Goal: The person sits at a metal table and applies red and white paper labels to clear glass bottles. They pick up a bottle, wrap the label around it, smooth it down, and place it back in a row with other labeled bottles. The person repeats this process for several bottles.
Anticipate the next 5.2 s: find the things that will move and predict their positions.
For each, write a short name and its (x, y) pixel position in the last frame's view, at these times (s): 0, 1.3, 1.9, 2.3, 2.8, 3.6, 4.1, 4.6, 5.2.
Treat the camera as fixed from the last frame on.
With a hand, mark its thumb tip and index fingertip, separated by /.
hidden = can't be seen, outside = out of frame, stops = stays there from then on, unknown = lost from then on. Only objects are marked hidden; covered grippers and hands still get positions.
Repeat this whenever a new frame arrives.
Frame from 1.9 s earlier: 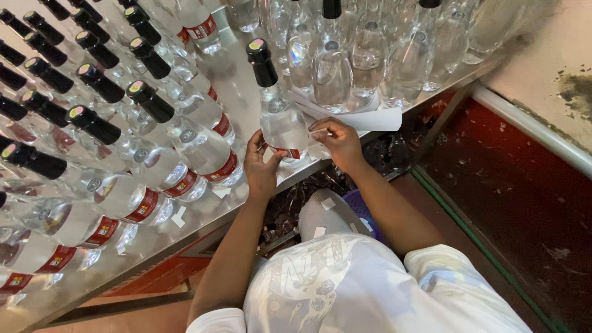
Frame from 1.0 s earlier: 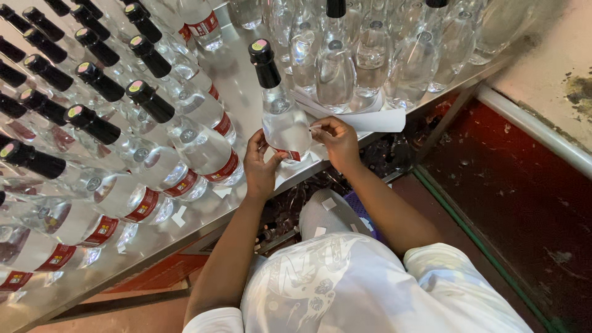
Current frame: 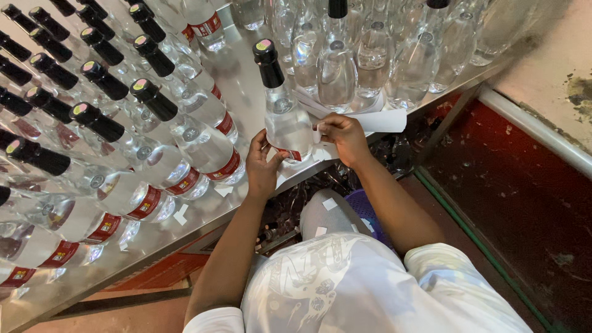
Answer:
left hand: (289, 153)/(267, 129) (290, 153)/(268, 130) (290, 153)/(269, 130) (290, 152)/(269, 130) (294, 154)/(271, 130) (294, 155)/(272, 130) (294, 155)/(271, 130) (287, 155)/(266, 135) (276, 160)/(275, 152)
right hand: (317, 125)/(317, 124) (309, 147)/(309, 144) (311, 147)/(316, 145) (314, 148)/(321, 149) (307, 152)/(315, 152) (310, 153)/(302, 153) (303, 111)/(313, 96) (254, 93)/(262, 71) (255, 89)/(271, 74)

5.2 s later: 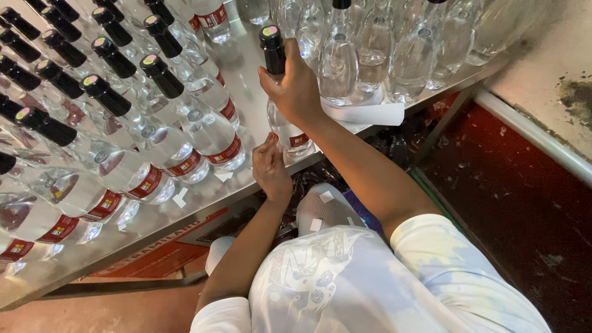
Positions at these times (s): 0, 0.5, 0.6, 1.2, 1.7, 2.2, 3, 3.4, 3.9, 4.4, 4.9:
left hand: (277, 146)/(276, 138) (266, 140)/(261, 140) (265, 140)/(262, 138) (264, 144)/(260, 144) (269, 136)/(264, 137) (287, 149)/(272, 139) (295, 151)/(275, 142) (286, 157)/(292, 154) (298, 150)/(277, 146) (274, 154)/(273, 151) (264, 155)/(266, 162)

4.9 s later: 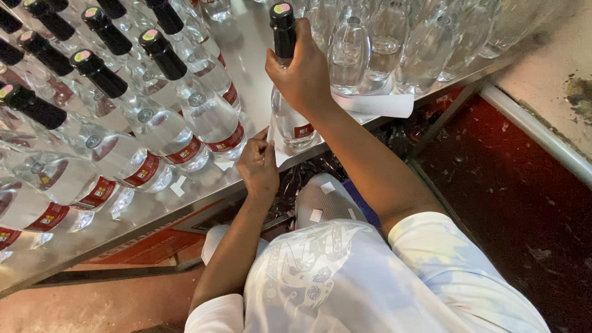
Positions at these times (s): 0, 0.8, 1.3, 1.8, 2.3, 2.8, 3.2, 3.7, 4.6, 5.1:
clear glass bottle with black cap: (291, 85) (289, 85) (290, 84) (290, 85) (290, 86) (289, 84) (287, 83) (258, 54) outside outside
red and white paper label: (299, 131) (297, 130) (298, 130) (298, 131) (298, 131) (297, 130) (298, 124) (266, 88) (209, 7) (214, 8)
left hand: (268, 143)/(271, 150) (281, 139)/(284, 143) (284, 138)/(288, 140) (283, 139)/(286, 142) (289, 138)/(291, 140) (289, 136)/(282, 140) (295, 137)/(281, 141) (279, 116)/(273, 117) (298, 127)/(298, 112) (293, 125)/(295, 99)
right hand: (271, 54)/(289, 42) (269, 55)/(287, 41) (269, 56)/(285, 41) (270, 56)/(286, 41) (269, 58)/(284, 40) (268, 59)/(285, 45) (263, 68)/(283, 41) (257, 93)/(281, 45) (210, 23)/outside outside

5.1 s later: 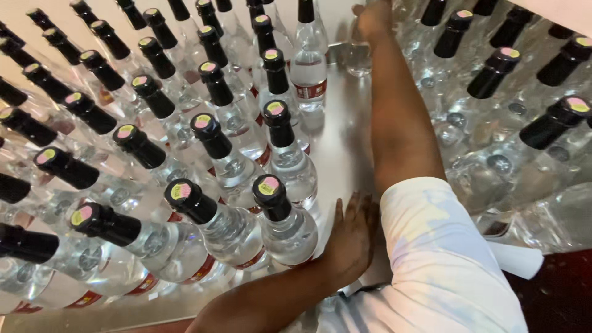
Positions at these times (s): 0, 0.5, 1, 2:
clear glass bottle with black cap: (359, 42) (359, 79) (381, 221) (444, 302)
left hand: (367, 232)/(375, 203) (375, 205)/(364, 177) (385, 240)/(341, 202) outside
right hand: (355, 8)/outside (344, 46)/(359, 42) (363, 187)/(398, 168) outside

